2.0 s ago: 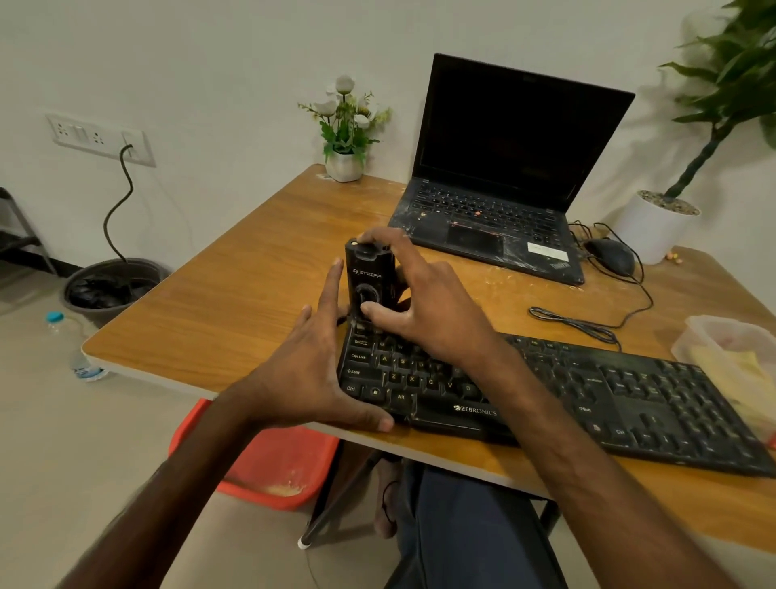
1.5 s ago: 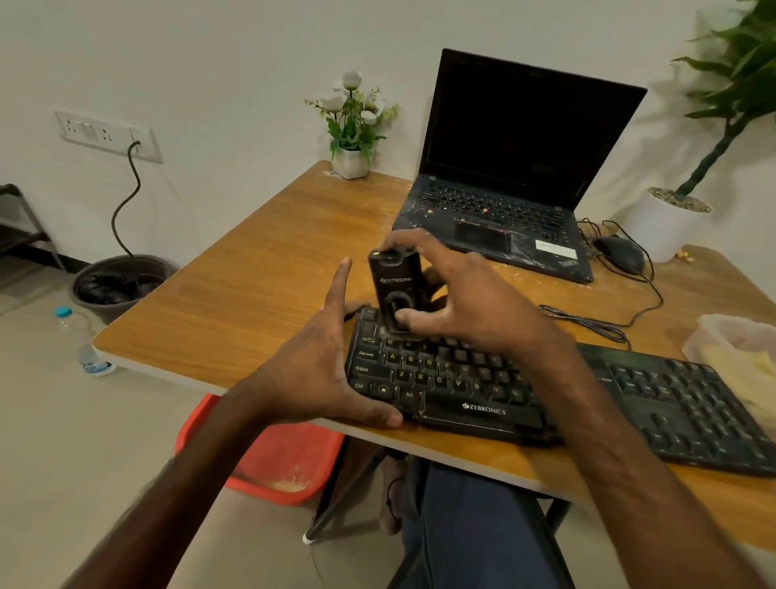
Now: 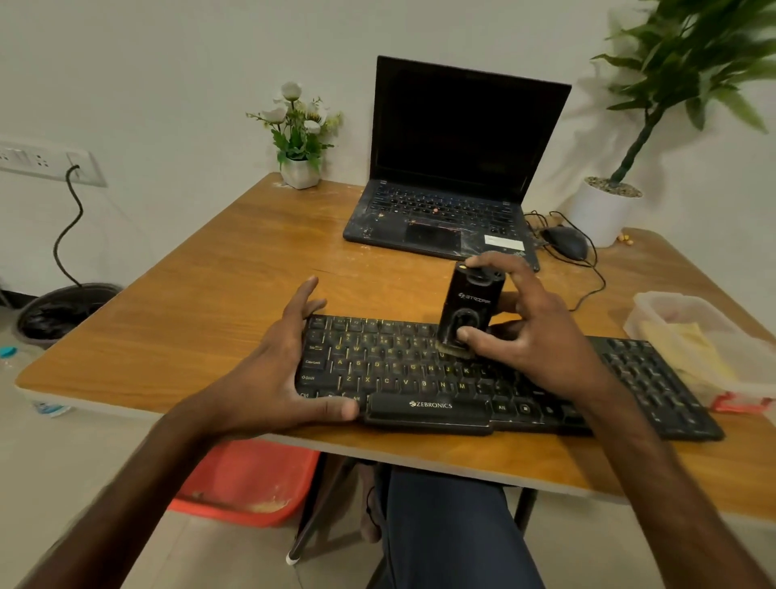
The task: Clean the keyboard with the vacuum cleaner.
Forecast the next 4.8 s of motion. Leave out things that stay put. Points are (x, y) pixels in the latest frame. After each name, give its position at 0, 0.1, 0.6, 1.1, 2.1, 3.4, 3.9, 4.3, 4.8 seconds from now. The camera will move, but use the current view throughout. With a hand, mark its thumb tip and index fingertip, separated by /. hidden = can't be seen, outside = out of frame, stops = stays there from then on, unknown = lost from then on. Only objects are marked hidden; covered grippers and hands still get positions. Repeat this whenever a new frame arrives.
small black handheld keyboard cleaner: (470, 308) (453, 300) (405, 284) (395, 290) (401, 278) (365, 292) (386, 285) (387, 285) (367, 288)
left hand: (360, 415)/(318, 268) (366, 405)/(325, 265) (369, 402)/(328, 276) (373, 397)/(331, 277) (369, 390)/(328, 276) (299, 329)/(304, 267) (346, 349)/(313, 267) (345, 346)/(310, 266) (345, 343)/(307, 267)
right hand: (461, 335)/(472, 263) (443, 324)/(456, 254) (402, 302)/(402, 237) (394, 309)/(392, 244) (397, 300)/(396, 238) (365, 312)/(356, 246) (387, 301)/(366, 238) (386, 306)/(373, 242) (368, 308)/(354, 244)

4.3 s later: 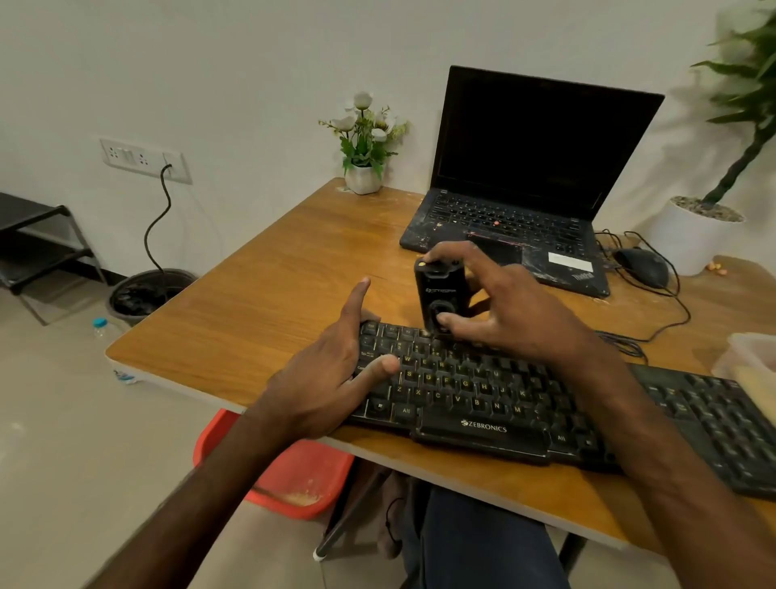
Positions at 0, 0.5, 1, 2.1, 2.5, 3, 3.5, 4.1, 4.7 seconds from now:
small black handheld keyboard cleaner: (443, 298) (422, 299) (400, 292) (390, 291) (499, 310) (426, 302) (435, 323) (368, 337) (387, 303)
left hand: (398, 357)/(368, 272) (398, 353)/(365, 272) (404, 356)/(363, 269) (404, 366)/(350, 260) (408, 372)/(353, 267) (402, 465)/(377, 279) (376, 457)/(374, 284) (378, 456)/(376, 304) (377, 447)/(370, 282)
right hand: (440, 319)/(433, 253) (421, 319)/(414, 254) (398, 310)/(391, 246) (384, 311)/(389, 248) (490, 330)/(503, 267) (422, 325)/(429, 261) (422, 348)/(442, 283) (365, 358)/(364, 290) (383, 323)/(390, 259)

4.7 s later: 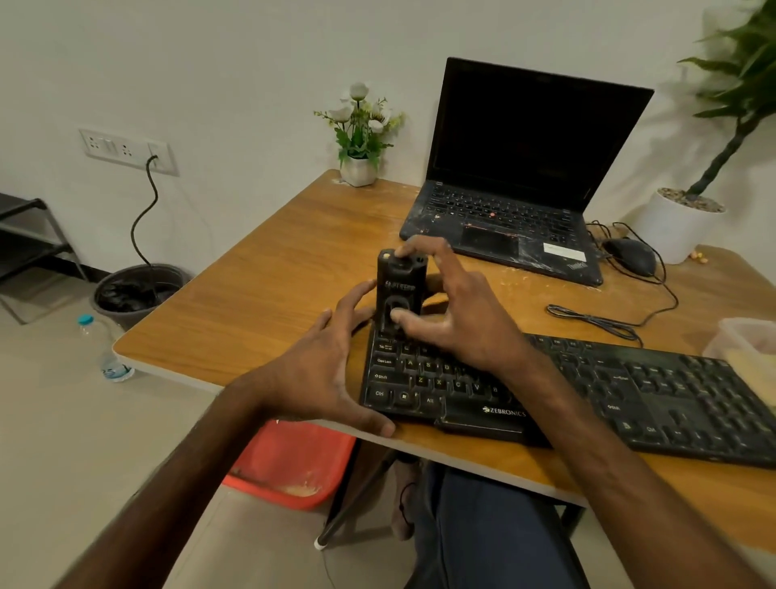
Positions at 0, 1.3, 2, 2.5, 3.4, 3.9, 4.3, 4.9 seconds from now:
small black handheld keyboard cleaner: (400, 293) (415, 330) (440, 289) (395, 290) (552, 339) (545, 408) (639, 409) (719, 451)
left hand: (397, 432)/(382, 273) (397, 425)/(370, 265) (403, 422)/(376, 267) (401, 424)/(376, 264) (401, 426)/(375, 268) (401, 427)/(379, 271) (404, 409)/(373, 272) (669, 529)/(653, 398)
right hand: (396, 313)/(403, 250) (415, 359)/(418, 281) (431, 312)/(446, 243) (392, 310)/(395, 245) (534, 366)/(561, 297) (527, 440)/(553, 363) (613, 419)/(701, 364) (708, 458)/(769, 423)

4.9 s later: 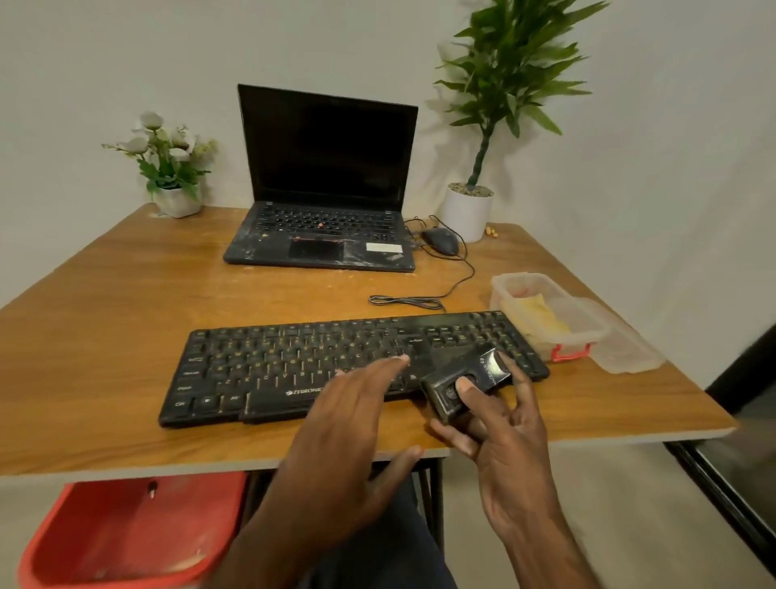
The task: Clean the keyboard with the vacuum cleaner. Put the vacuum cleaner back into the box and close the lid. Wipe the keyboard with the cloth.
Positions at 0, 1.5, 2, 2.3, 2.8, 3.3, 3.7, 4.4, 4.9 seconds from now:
small black handheld keyboard cleaner: (467, 380) (538, 385) (537, 378) (534, 382) (535, 375) stops
yellow cloth: (535, 317) (535, 317) (535, 317) (535, 317) (535, 317) (523, 316) (514, 313) (533, 261) (377, 291)
left hand: (426, 454)/(404, 353) (453, 412)/(449, 374) (452, 412)/(448, 377) (451, 409)/(440, 369) (452, 412)/(440, 371) (447, 407)/(423, 385) (419, 383)/(383, 289) (406, 383)/(381, 281) (398, 385)/(361, 263)
right hand: (458, 388)/(495, 349) (545, 376)/(572, 373) (513, 392)/(538, 350) (513, 405)/(535, 354) (544, 301)/(547, 282) (516, 318)/(514, 303) (510, 314)/(521, 283) (541, 236)/(545, 216) (388, 285)/(371, 268)

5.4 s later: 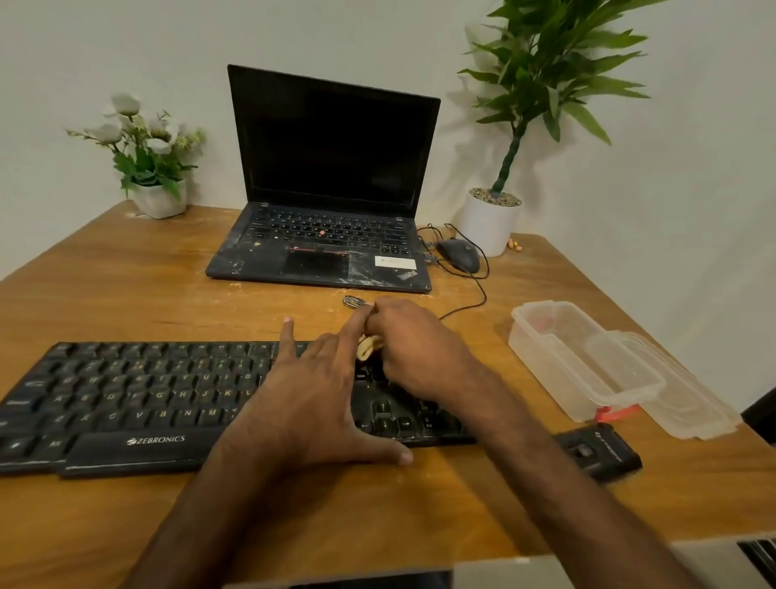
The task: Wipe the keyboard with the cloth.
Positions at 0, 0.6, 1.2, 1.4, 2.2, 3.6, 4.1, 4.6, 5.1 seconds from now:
yellow cloth: (370, 346) (406, 338) (393, 403) (355, 396) (408, 432) (341, 410) (356, 383) (384, 368) (420, 356)
left hand: (414, 456)/(362, 294) (371, 463)/(345, 295) (364, 459)/(342, 330) (364, 458)/(342, 329) (360, 463)/(339, 332) stops
right hand: (380, 345)/(354, 329) (416, 339)/(391, 322) (402, 405)/(364, 369) (362, 403)/(336, 368) (412, 427)/(386, 381) (349, 416)/(339, 365) (370, 369)/(346, 344) (397, 360)/(376, 335) (422, 349)/(410, 327)

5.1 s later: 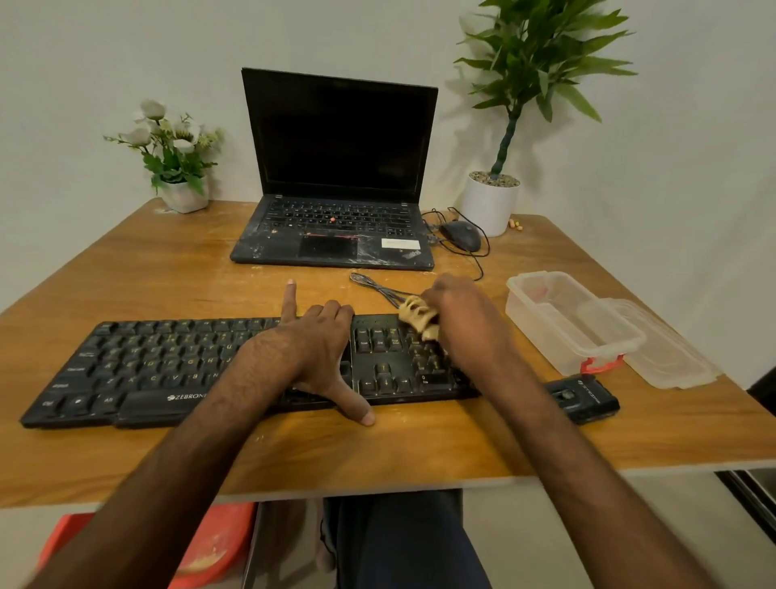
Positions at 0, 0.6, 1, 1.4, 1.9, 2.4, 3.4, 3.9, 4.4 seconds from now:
yellow cloth: (420, 317) (428, 312) (450, 315) (417, 318) (405, 320) (423, 306) (402, 337) (400, 377) (393, 385)
left hand: (372, 415)/(349, 306) (368, 417)/(348, 308) (365, 418)/(343, 308) (400, 421)/(364, 311) (397, 422)/(366, 310) (398, 421)/(365, 312) (399, 425)/(367, 314) (396, 430)/(366, 317) (392, 429)/(365, 313)
right hand: (423, 314)/(412, 296) (441, 313)/(425, 295) (462, 316)/(444, 301) (435, 326)/(416, 305) (425, 318)/(408, 300) (438, 309)/(426, 297) (423, 335)/(402, 315) (427, 400)/(406, 372) (396, 399)/(390, 361)

